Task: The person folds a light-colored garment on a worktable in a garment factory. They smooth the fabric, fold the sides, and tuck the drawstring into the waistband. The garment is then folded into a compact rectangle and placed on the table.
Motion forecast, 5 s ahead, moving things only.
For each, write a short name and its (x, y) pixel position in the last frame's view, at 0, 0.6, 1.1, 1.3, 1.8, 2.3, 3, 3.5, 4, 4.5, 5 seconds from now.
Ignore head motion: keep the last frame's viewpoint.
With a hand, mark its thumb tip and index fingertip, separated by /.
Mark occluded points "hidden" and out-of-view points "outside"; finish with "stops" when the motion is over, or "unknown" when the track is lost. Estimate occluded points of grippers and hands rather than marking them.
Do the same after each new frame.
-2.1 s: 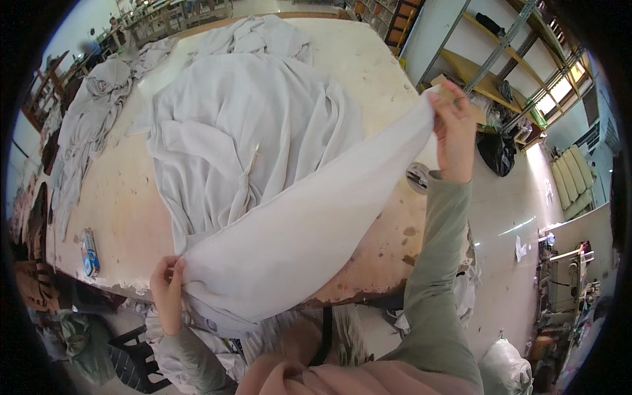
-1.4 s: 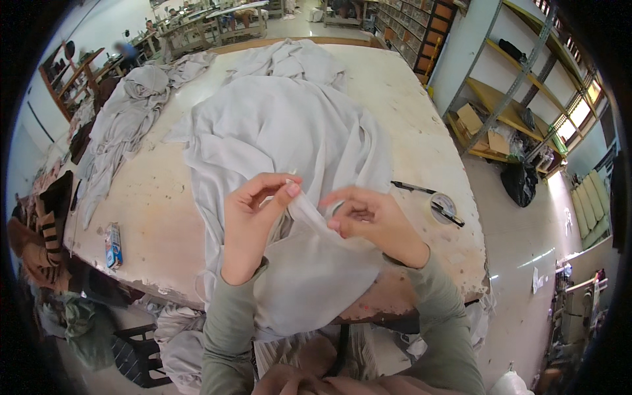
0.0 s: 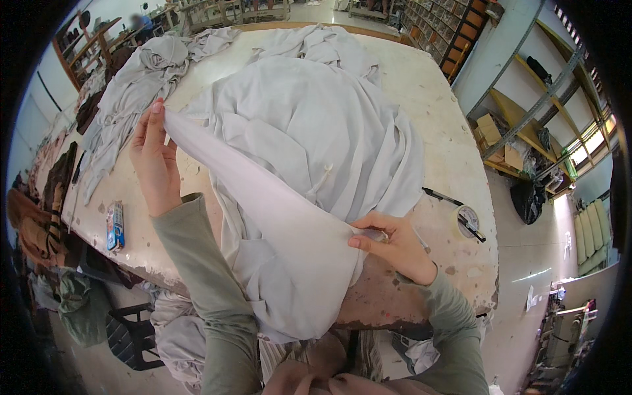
light grey wrap skirt with ties: (301, 188) (307, 192) (314, 195) (327, 184) (334, 204) (312, 206) (302, 216) (303, 221) (314, 219) (316, 213) (314, 212)
left hand: (154, 109)/(159, 102) (125, 138)/(126, 131) (387, 179)/(391, 163) (397, 204)/(394, 197) (275, 265)/(275, 268) (256, 299)/(257, 291) (283, 311)/(277, 307) (300, 324)/(298, 319) (285, 296)/(285, 289) (271, 243)/(275, 238) (280, 248)/(283, 245)
right hand: (353, 241)/(350, 231) (385, 229)/(385, 225) (395, 198)/(389, 174) (411, 184)/(407, 173) (486, 147)/(483, 150) (452, 163)/(465, 150) (343, 210)/(339, 203) (374, 186)/(368, 175) (401, 240)/(386, 232) (330, 244)/(330, 237) (353, 239)/(351, 237)

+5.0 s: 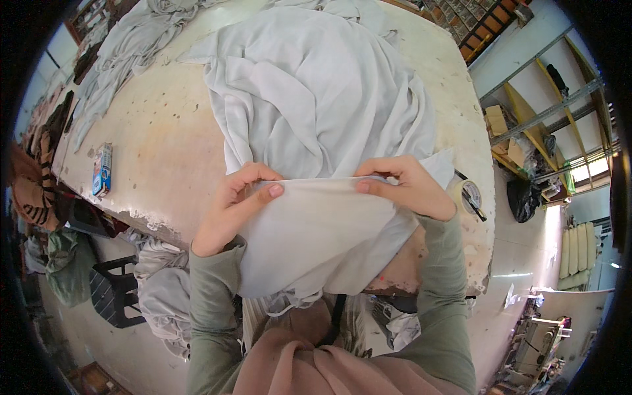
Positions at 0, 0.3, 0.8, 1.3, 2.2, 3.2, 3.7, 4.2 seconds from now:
light grey wrap skirt with ties: (321, 153) (315, 155) (323, 158) (319, 153) (315, 154) (296, 143) (283, 135) (264, 153)
left hand: (279, 188)/(281, 186) (275, 194)/(278, 196) (209, 171)/(213, 182) (289, 196)/(300, 199) (142, 131)/(133, 116) (184, 173)/(182, 159) (323, 162)/(319, 164) (249, 216)/(248, 212)
right hand: (359, 188)/(357, 186) (374, 186)/(374, 185) (370, 194)/(370, 190) (325, 207)/(326, 197) (450, 141)/(445, 137) (426, 142)/(423, 123) (375, 167)/(373, 158) (407, 156)/(408, 151)

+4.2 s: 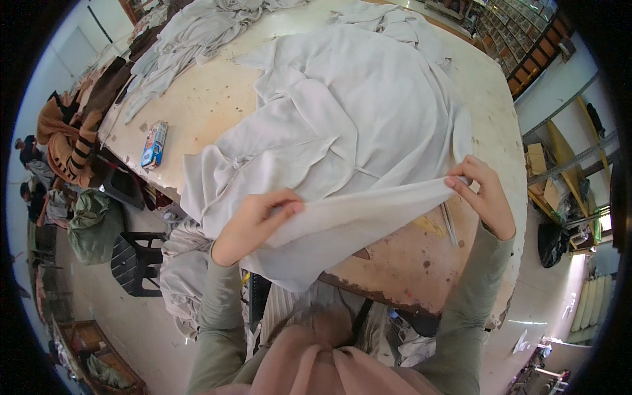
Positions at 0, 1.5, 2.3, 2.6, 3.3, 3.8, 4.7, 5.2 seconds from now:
light grey wrap skirt with ties: (326, 158) (339, 151) (350, 144) (345, 144) (343, 159) (341, 162) (468, 328) (475, 389)
left hand: (302, 213)/(301, 210) (256, 214)/(255, 211) (296, 189)/(298, 191) (261, 172)/(270, 175) (248, 197)/(235, 174) (286, 214)/(281, 193) (396, 358)/(435, 346) (342, 101)/(339, 81)
right hand: (451, 181)/(452, 177) (460, 178)/(463, 176) (392, 192)/(391, 183) (417, 172)/(415, 168) (517, 168)/(521, 159) (363, 178)/(370, 158) (465, 340)/(478, 307) (491, 387)/(497, 387)

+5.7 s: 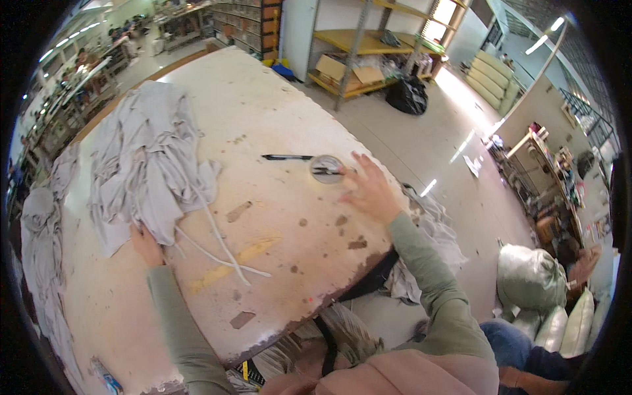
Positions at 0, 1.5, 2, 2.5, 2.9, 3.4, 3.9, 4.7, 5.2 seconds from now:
light grey wrap skirt with ties: (153, 173) (146, 177) (138, 183) (163, 192) (215, 224) (209, 248) (236, 254) (238, 240) (192, 274)
black pen: (287, 157) (254, 120) (250, 123) (245, 113) stops
roll of tape: (326, 169) (260, 130) (247, 120) (250, 107) stops
black thread snips: (329, 172) (260, 124) (252, 115) (258, 107) stops
left hand: (141, 224)/(134, 218) (134, 221)/(138, 219) (132, 214)/(132, 213) (277, 263)/(283, 245) (256, 248)/(252, 213) (102, 313)/(84, 298) (252, 326)/(238, 318) (121, 295)/(116, 290) (91, 342)/(81, 332)
right hand: (343, 192)/(342, 173) (278, 111)/(277, 110) (259, 131)/(259, 122) (225, 165)/(217, 171) (357, 258)/(326, 228) (378, 106)/(382, 84) (256, 319)/(231, 297) (297, 210)/(273, 195) (438, 140)/(432, 122)

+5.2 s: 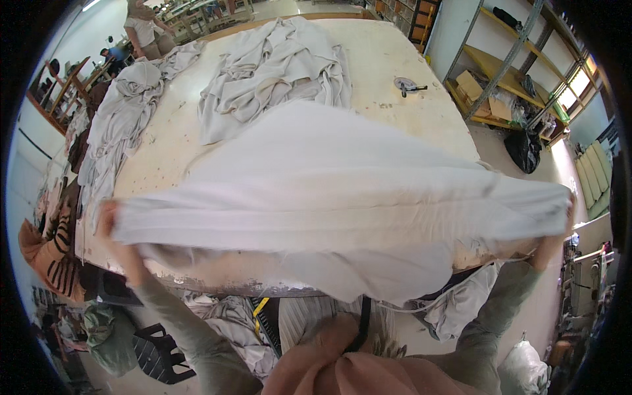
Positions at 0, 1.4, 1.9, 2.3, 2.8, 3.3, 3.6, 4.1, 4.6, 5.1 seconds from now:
light grey wrap skirt with ties: (331, 197) (271, 196) (247, 210) (227, 217) (240, 214) (272, 195) (292, 182) (315, 169) (302, 165) (326, 157)
left hand: (143, 210)/(138, 196) (207, 300)/(200, 293) (202, 310)/(195, 308) (193, 309)/(190, 313) (192, 287)/(191, 279) (146, 257)/(147, 253) (199, 217)/(189, 208) (226, 224)/(218, 236) (204, 233)/(197, 245) (201, 238)/(190, 237)
right hand: (548, 203)/(550, 186) (476, 219)/(477, 208) (270, 281)/(256, 270) (304, 255)/(293, 250) (317, 229)/(317, 229) (332, 233)/(326, 222) (334, 237)/(332, 236) (418, 211)/(411, 217) (429, 207)/(424, 218) (446, 206)/(440, 203)

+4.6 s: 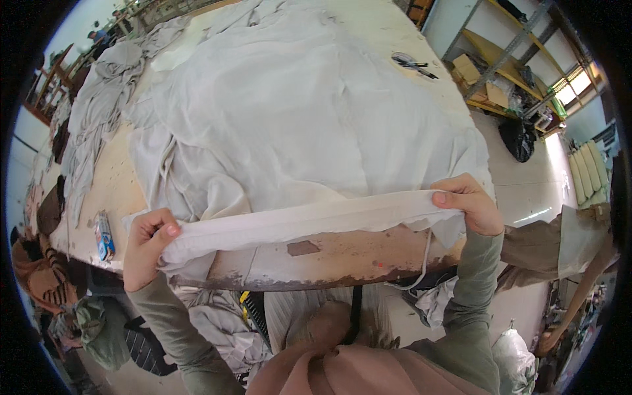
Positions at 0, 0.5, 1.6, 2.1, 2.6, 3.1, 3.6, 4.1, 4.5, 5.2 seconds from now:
light grey wrap skirt with ties: (286, 143) (316, 133) (263, 171) (257, 141) (264, 146) (265, 146) (256, 152) (238, 150) (270, 118) (253, 148)
left hand: (176, 226)/(170, 238) (176, 230)/(164, 228) (136, 211)/(128, 209) (243, 229)/(247, 219) (341, 226)/(323, 211) (306, 225)/(306, 209) (291, 252)/(291, 237) (110, 200)/(104, 186) (117, 177)/(115, 167) (175, 198)/(180, 186)
right hand: (434, 195)/(426, 208) (450, 194)/(443, 190) (405, 292)/(395, 290) (291, 224)/(285, 214) (376, 233)/(366, 228) (329, 198)/(323, 190) (314, 241)/(307, 227) (477, 162)/(477, 175) (472, 157)/(473, 176) (437, 151)/(441, 130)

